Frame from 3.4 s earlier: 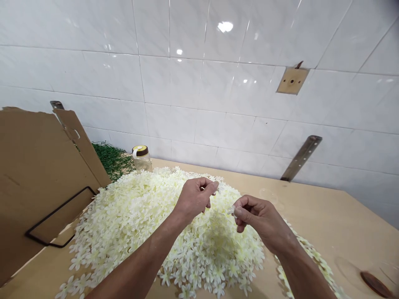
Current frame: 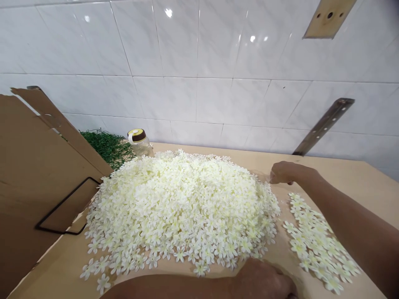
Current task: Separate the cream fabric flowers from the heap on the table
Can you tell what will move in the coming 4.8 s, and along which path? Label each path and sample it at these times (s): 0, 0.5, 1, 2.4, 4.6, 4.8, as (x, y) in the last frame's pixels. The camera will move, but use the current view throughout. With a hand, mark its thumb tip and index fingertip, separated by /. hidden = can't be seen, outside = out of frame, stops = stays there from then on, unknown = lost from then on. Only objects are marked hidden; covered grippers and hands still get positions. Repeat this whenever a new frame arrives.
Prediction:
left hand: outside outside outside (294, 293)/outside unknown

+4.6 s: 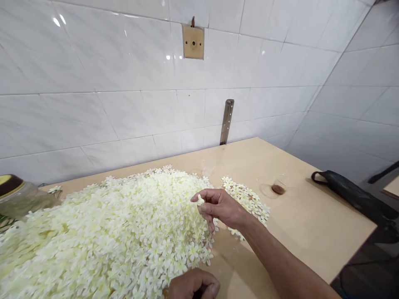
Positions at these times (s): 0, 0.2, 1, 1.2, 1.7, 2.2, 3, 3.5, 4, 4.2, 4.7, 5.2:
small stack of cream fabric flowers: (200, 201) (198, 198) (214, 186) (223, 183) (206, 196) (200, 200) (188, 219) (181, 222) (179, 226) (179, 228) (177, 223) (176, 229)
right hand: (200, 207)/(194, 203) (198, 201)/(195, 211) (215, 183)/(210, 188) (224, 176)/(220, 179) (209, 190)/(209, 195) (201, 196)/(198, 191) (187, 221)/(186, 216) (183, 222)/(179, 215) (179, 234)/(176, 219) (178, 233)/(176, 228) (180, 229)/(179, 221) (176, 235)/(176, 226)

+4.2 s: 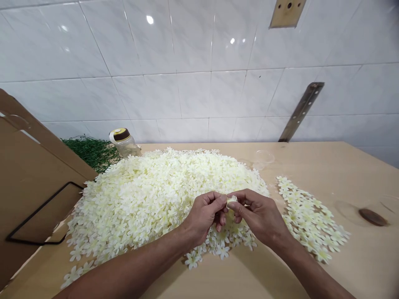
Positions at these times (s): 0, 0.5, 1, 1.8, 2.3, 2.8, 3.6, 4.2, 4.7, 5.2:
small stack of cream fabric flowers: (231, 200) (230, 196) (228, 200) (229, 194) (229, 195) (225, 193) (229, 195) (231, 195) (230, 196) (227, 194)
left hand: (228, 195)/(226, 208) (230, 193)/(231, 203) (229, 193)/(223, 208) (230, 193)/(230, 199) (230, 196)/(228, 199) (224, 191)/(223, 197) (230, 193)/(231, 202) (231, 196)/(229, 198) stops
right hand: (230, 204)/(227, 199) (232, 201)/(230, 196) (228, 204)/(227, 198) (232, 195)/(231, 199) (235, 192)/(233, 197) (246, 186)/(241, 195) (232, 197)/(230, 197) (235, 193)/(233, 199) (235, 192)/(234, 203) (243, 187)/(242, 200)

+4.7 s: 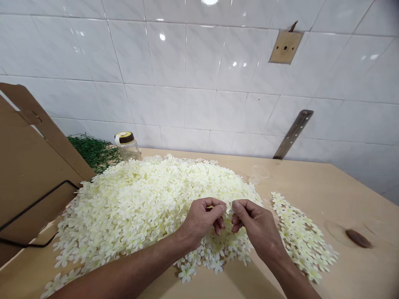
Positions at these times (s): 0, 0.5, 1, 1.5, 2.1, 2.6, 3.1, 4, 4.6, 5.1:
small stack of cream fabric flowers: (228, 207) (226, 205) (228, 203) (228, 208) (230, 207) (226, 212) (228, 213) (225, 215) (223, 211) (223, 207)
left hand: (229, 207)/(228, 212) (226, 203)/(225, 210) (226, 203)/(226, 211) (229, 205)/(229, 212) (230, 206)/(231, 210) (226, 212)/(226, 207) (232, 207)/(231, 213) (231, 206)/(228, 212) (227, 201)/(222, 211) (224, 198)/(218, 208)
right hand: (234, 204)/(232, 214) (242, 199)/(240, 212) (237, 205)/(236, 200) (234, 207)/(231, 212) (233, 207)/(231, 212) (232, 208)/(230, 210) (231, 210)/(227, 206) (232, 206)/(231, 222) (233, 205)/(232, 215) (233, 206)/(229, 205)

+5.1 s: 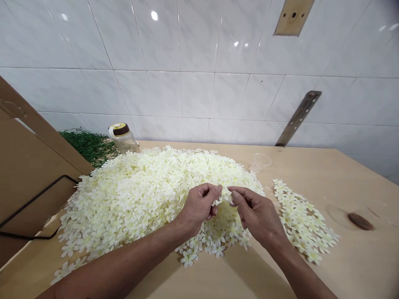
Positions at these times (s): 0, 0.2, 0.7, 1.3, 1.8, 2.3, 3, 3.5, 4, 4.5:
small stack of cream fabric flowers: (223, 196) (223, 196) (224, 198) (225, 203) (225, 200) (216, 199) (230, 211) (219, 203) (217, 201) (214, 197)
left hand: (224, 186)/(218, 197) (225, 187)/(219, 197) (226, 188)/(220, 198) (229, 192)/(225, 203) (228, 192)/(224, 198) (223, 186)/(218, 191) (236, 200)/(230, 208) (226, 190)/(222, 197) (223, 188)/(219, 195) (220, 183)/(215, 191)
right hand: (234, 194)/(229, 194) (235, 194)/(233, 186) (235, 193)/(232, 193) (231, 198)/(232, 210) (235, 193)/(232, 210) (237, 192)/(233, 202) (233, 193)/(232, 199) (239, 192)/(237, 203) (242, 192)/(238, 198) (241, 190)/(239, 192)

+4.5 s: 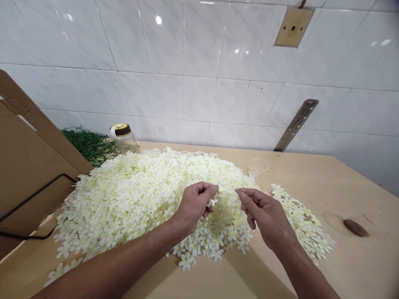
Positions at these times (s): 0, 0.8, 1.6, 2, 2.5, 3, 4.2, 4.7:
small stack of cream fabric flowers: (214, 199) (224, 211) (222, 207) (220, 206) (217, 206) (224, 211) (219, 206) (216, 202)
left hand: (220, 186)/(215, 193) (230, 199)/(227, 206) (228, 196)/(224, 202) (226, 194)/(221, 199) (224, 192)/(221, 199) (229, 198)/(226, 206) (224, 192)/(219, 200) (222, 188)/(217, 196)
right hand: (241, 194)/(239, 196) (234, 198)/(241, 218) (237, 197)/(231, 199) (240, 195)/(240, 204) (242, 194)/(239, 190) (234, 200)/(235, 212) (243, 193)/(245, 208) (245, 191)/(249, 211)

